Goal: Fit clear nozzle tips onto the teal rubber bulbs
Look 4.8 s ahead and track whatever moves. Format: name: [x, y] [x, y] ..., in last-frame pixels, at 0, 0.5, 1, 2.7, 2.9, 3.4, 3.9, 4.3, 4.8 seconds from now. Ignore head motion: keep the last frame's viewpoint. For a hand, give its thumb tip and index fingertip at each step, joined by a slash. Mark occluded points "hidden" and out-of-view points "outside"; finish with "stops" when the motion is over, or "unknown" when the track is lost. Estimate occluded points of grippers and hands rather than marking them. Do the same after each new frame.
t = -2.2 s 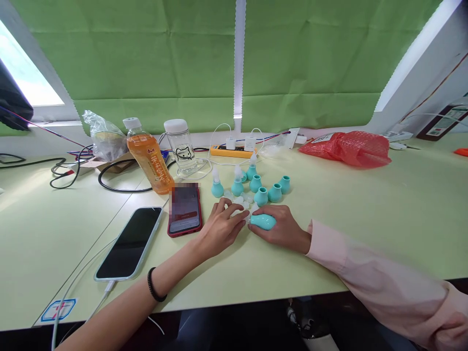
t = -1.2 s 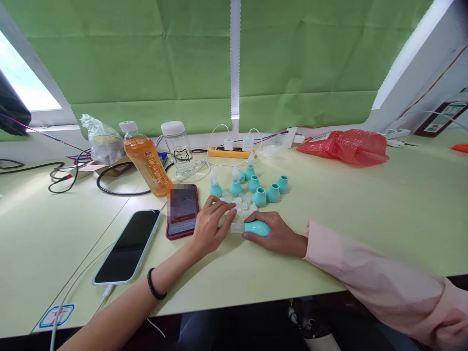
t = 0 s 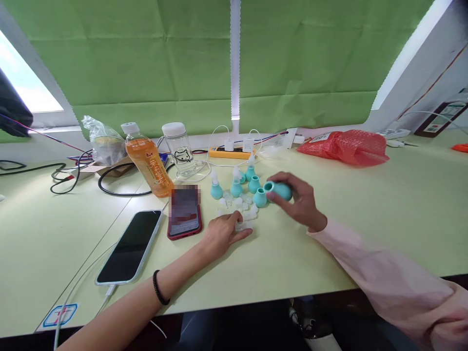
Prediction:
teal rubber bulb: [279, 191] [267, 176] hidden [266, 176] stops
teal rubber bulb: [250, 174] [250, 174] [249, 173] [230, 226] [233, 230] [234, 237] [235, 230] stops
clear plastic nozzle: [252, 160] [252, 160] [251, 158] hidden [246, 221] [250, 232] [251, 223] [246, 226] [246, 226]
left hand: [250, 231]/[242, 226] [242, 227]/[240, 217] [242, 226]/[242, 218] [239, 223]/[242, 209] [245, 231]/[247, 220] [253, 241]/[254, 227] [248, 229]/[249, 222] [245, 230]/[244, 221] [244, 230]/[243, 224]
right hand: [268, 196]/[269, 185] [267, 170]/[269, 169] [247, 171]/[245, 163] [253, 235]/[235, 228] [253, 226]/[248, 214] [259, 201]/[273, 219] [258, 216]/[255, 211] [253, 229]/[247, 227] [252, 231]/[249, 231]

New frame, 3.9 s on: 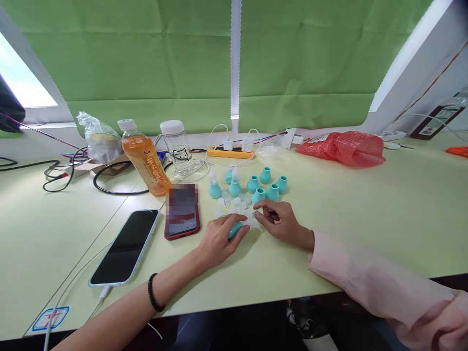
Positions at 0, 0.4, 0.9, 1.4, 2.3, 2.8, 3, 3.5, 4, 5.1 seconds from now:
left hand: [247, 229]/[248, 222] [244, 230]/[243, 221] [242, 230]/[242, 224] [242, 232]/[243, 227] [242, 235]/[245, 230] stops
right hand: [256, 216]/[254, 211] [252, 229]/[246, 227] [251, 231]/[248, 231] [249, 231]/[245, 228] [250, 235]/[247, 231] [252, 233]/[247, 233] [251, 230]/[249, 230] [252, 235]/[246, 233] [253, 235]/[249, 234] [251, 230]/[248, 232]

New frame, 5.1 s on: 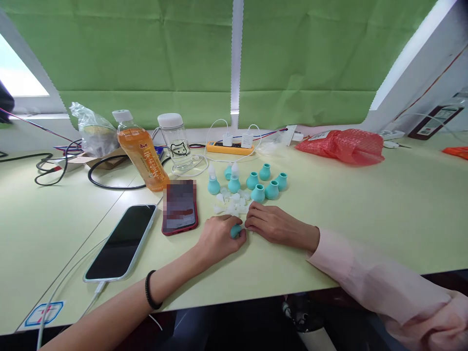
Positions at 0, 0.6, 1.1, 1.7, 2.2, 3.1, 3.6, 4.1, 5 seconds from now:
teal rubber bulb: [235, 231] [231, 223] [230, 223] [235, 229] [243, 235] [256, 248] [239, 221] [250, 209] [296, 180]
clear plastic nozzle: [244, 226] [244, 216] [242, 216] [254, 222] [258, 230] [264, 206] hidden hidden hidden
left hand: [242, 231]/[243, 229] [242, 221]/[242, 217] [238, 221]/[238, 216] [250, 233]/[246, 223] [255, 238]/[247, 241] [263, 258]/[262, 244] [247, 223]/[248, 212] [252, 220]/[248, 192] [247, 171]/[239, 149]
right hand: [250, 227]/[247, 228] [250, 213]/[249, 216] [256, 210]/[254, 213] [251, 236]/[247, 222] [250, 229]/[262, 234] [254, 206]/[271, 213] [256, 207]/[265, 209] [248, 216]/[249, 203] [287, 180]/[295, 163]

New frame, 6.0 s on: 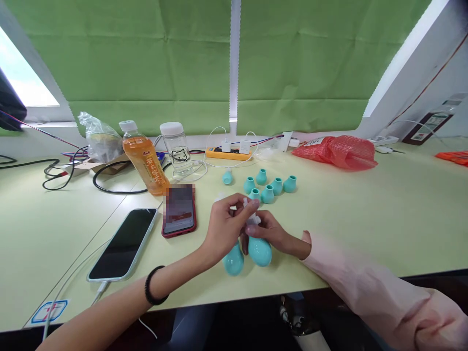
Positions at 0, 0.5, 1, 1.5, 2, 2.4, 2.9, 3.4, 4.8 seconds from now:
teal rubber bulb: [260, 251] [270, 251] [268, 249] [266, 244] [265, 230] [262, 242] [256, 222] [255, 234] [275, 207]
teal rubber bulb: [234, 260] [224, 260] [223, 259] [224, 259] [223, 253] [225, 257] [225, 259] [226, 264] [213, 247]
clear plastic nozzle: [252, 219] [250, 226] [250, 224] [251, 219] [255, 208] [249, 223] [244, 211] [243, 225] [235, 203]
left hand: [262, 202]/[251, 215] [254, 214]/[236, 226] [252, 215]/[232, 227] [247, 213]/[226, 221] [238, 215]/[236, 207] [246, 211]/[246, 212] [246, 211]/[242, 215] [246, 212]/[233, 230] [240, 202]/[230, 220]
right hand: [251, 228]/[244, 235] [242, 236]/[254, 246] [241, 237]/[252, 244] [240, 227]/[252, 236] [245, 208]/[253, 221] [243, 235]/[251, 236] [242, 230]/[246, 229] [243, 242]/[241, 240] [268, 205]/[272, 204]

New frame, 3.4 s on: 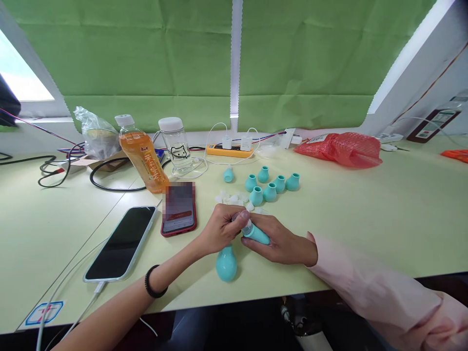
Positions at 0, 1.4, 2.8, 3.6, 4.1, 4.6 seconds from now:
teal rubber bulb: [257, 234] [277, 206] [272, 202] stops
teal rubber bulb: [227, 264] [214, 247] [217, 250] stops
clear plastic nozzle: [245, 224] [236, 201] [248, 215] [249, 211] [248, 210] [235, 202]
left hand: [248, 211]/[234, 230] [241, 200]/[231, 219] [250, 212]/[243, 227] [249, 208]/[239, 222] [250, 208]/[238, 223] [243, 202]/[232, 218]
right hand: [245, 241]/[243, 239] [270, 204]/[274, 202] [255, 227]/[253, 223] [256, 223]/[252, 222] [257, 222]/[253, 223] [262, 208]/[261, 209]

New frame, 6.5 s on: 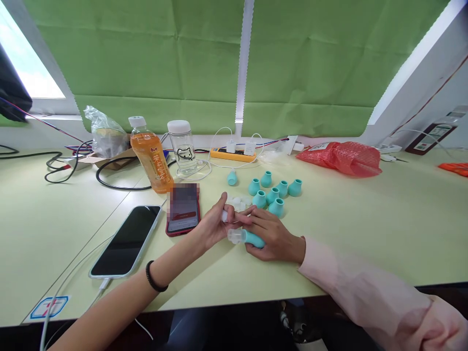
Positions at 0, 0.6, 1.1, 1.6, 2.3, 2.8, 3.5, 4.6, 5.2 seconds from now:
teal rubber bulb: [254, 239] [256, 227] [260, 225] [265, 221] [264, 214] [265, 218] [270, 223] [259, 237] [304, 192]
clear plastic nozzle: [236, 236] [241, 216] [245, 216] [250, 211] [251, 205] [250, 209] [257, 209] [242, 233] [245, 213]
left hand: [231, 191]/[229, 221] [238, 205]/[242, 200] [237, 208]/[244, 205] [250, 216]/[250, 221] [246, 210]/[249, 213] [245, 214]/[246, 217] [237, 211]/[239, 213] [253, 219]/[232, 232] [242, 218]/[247, 207]
right hand: [247, 242]/[238, 234] [246, 229]/[249, 228] [249, 227]/[254, 229] [253, 222]/[254, 220] [255, 213]/[256, 205] [254, 218]/[254, 212] [259, 218]/[260, 222] [249, 244]/[244, 242] [297, 192]/[296, 189]

